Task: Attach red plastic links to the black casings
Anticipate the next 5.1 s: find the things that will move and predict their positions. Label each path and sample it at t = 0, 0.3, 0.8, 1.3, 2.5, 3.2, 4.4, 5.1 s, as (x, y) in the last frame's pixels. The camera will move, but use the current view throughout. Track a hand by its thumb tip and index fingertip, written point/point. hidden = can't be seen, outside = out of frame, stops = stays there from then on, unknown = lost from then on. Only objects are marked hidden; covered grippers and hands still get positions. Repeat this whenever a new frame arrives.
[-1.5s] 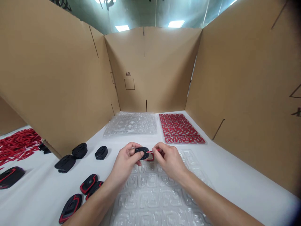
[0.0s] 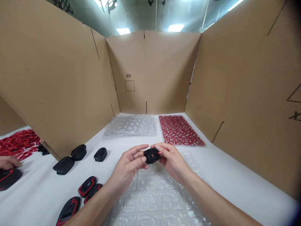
black oval casing: (151, 156) (149, 155) (148, 151) (147, 151) (144, 149) (143, 148) (140, 154) (140, 156)
red plastic link: (159, 154) (157, 153) (156, 153) (156, 154) (154, 161) (151, 157) (151, 152) (150, 154)
left hand: (147, 157)/(149, 146) (146, 154)/(146, 147) (146, 152)/(146, 149) (147, 153)/(146, 151) (142, 150)/(144, 141) (144, 151)/(141, 141) (141, 149)/(137, 148) (143, 151)/(143, 150)
right hand: (156, 146)/(153, 148) (155, 145)/(154, 152) (156, 147)/(153, 148) (154, 149)/(151, 149) (154, 157)/(147, 153) (154, 154)/(147, 149) (152, 153)/(148, 156) (151, 155)/(147, 156)

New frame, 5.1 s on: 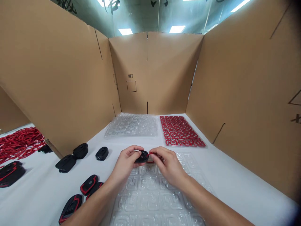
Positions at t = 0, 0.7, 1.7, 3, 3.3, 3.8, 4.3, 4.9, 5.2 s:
black oval casing: (142, 156) (148, 155) (144, 155) (144, 153) (140, 149) (143, 152) (146, 154) stops
red plastic link: (151, 154) (155, 150) (153, 158) (154, 152) (151, 148) (154, 150) stops
left hand: (144, 151)/(144, 150) (149, 151)/(154, 154) (147, 150)/(148, 154) (149, 155)/(151, 154) (144, 150)/(145, 149) (147, 150)/(147, 151) (146, 149)/(150, 151) (148, 151)/(150, 152) (148, 152)/(149, 151)
right hand: (153, 155)/(148, 156) (156, 145)/(156, 146) (154, 156)/(152, 155) (157, 146)/(152, 147) (151, 152)/(153, 149) (155, 150)/(152, 151) (155, 148)/(155, 149) (155, 149)/(152, 149) (156, 148)/(152, 151)

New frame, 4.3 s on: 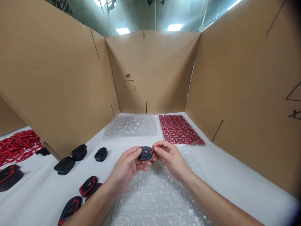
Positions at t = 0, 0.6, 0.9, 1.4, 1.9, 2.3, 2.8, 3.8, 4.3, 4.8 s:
black oval casing: (145, 153) (146, 154) (145, 153) (146, 154) (144, 152) (136, 155) (139, 161) (135, 161) (131, 153) (133, 157)
red plastic link: (153, 151) (155, 151) (155, 151) (155, 152) (154, 150) (151, 149) (148, 152) (145, 148) (148, 146) (144, 157)
left hand: (144, 149)/(149, 150) (147, 151)/(149, 151) (147, 151)/(148, 151) (148, 153)/(148, 152) (146, 152)/(144, 144) (140, 147)/(140, 149) (145, 148)/(148, 152) (143, 149)/(142, 155) (135, 141)/(137, 146) (137, 147)/(137, 150)
right hand: (154, 147)/(154, 148) (154, 148)/(151, 149) (155, 148)/(152, 150) (157, 148)/(152, 146) (156, 147)/(152, 143) (152, 147)/(152, 153) (151, 151)/(149, 150) (152, 151)/(149, 150) (155, 149)/(154, 152) (150, 156)/(149, 160)

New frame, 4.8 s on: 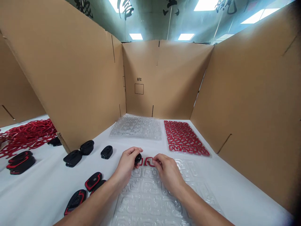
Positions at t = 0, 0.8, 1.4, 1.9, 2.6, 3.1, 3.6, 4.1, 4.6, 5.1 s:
black oval casing: (138, 159) (139, 159) (144, 156) (152, 159) (147, 154) (108, 148) stops
black casing with red trim: (99, 185) (99, 185) (99, 185) (99, 185) (99, 185) (99, 185) (99, 185) (99, 185) (101, 187) (145, 158)
red plastic link: hidden hidden hidden hidden hidden (101, 192) (101, 192) (101, 192) (124, 175) (145, 160)
left hand: (143, 149)/(142, 152) (145, 147)/(142, 153) (151, 161)/(148, 151) (157, 163)/(159, 154) (152, 160)/(152, 151) (110, 150)/(105, 150) (110, 151)/(108, 142) (113, 165)/(111, 164) (102, 194)/(106, 188) (152, 150)/(148, 156)
right hand: (154, 160)/(153, 164) (159, 157)/(154, 157) (155, 162)/(149, 158) (158, 160)/(152, 154) (159, 157)/(155, 152) (156, 158)/(152, 162) (156, 159)/(152, 163) (156, 159)/(152, 163) (156, 159)/(152, 163) (153, 164)/(150, 155)

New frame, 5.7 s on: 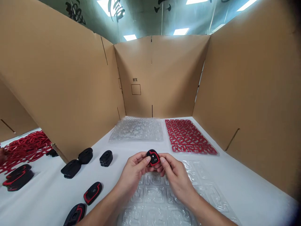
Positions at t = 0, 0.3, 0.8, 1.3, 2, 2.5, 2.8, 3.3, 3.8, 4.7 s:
black casing with red trim: (153, 158) (153, 159) (152, 161) (152, 161) (153, 160) (152, 161) (153, 162) (153, 162) (154, 166) (151, 163)
red plastic link: (155, 159) (155, 159) (155, 161) (154, 162) (154, 162) (154, 163) (154, 163) (155, 164) (160, 161) (160, 163)
left hand: (154, 157)/(154, 156) (153, 157)/(153, 158) (154, 159)/(155, 158) (152, 159)/(154, 157) (153, 159)/(154, 157) (152, 158)/(154, 159) (152, 159)/(153, 160) (153, 160)/(154, 160) (157, 165)/(158, 163) (155, 169)/(154, 150)
right hand: (160, 158)/(154, 160) (154, 165)/(152, 157) (154, 169)/(152, 154) (153, 168)/(153, 153) (154, 168)/(153, 153) (154, 167)/(153, 155) (154, 169)/(153, 155) (153, 170)/(153, 156) (162, 159)/(158, 164) (158, 165)/(152, 165)

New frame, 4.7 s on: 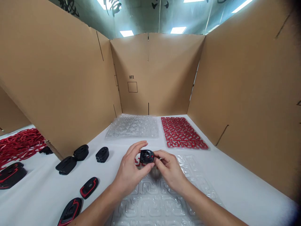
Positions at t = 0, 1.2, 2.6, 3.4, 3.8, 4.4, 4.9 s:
black casing with red trim: (147, 156) (149, 155) (145, 148) (145, 154) stops
red plastic link: (155, 158) (158, 152) (155, 150) (154, 156) (155, 153) stops
left hand: (151, 162)/(149, 145) (151, 162)/(152, 148) (146, 150)/(150, 148) (147, 157)/(150, 157) (147, 156)/(150, 156) (146, 156)/(150, 155) (147, 157)/(149, 159)
right hand: (153, 159)/(147, 159) (160, 152)/(156, 151) (157, 153)/(155, 145) (150, 155)/(150, 157) (151, 154)/(151, 163) stops

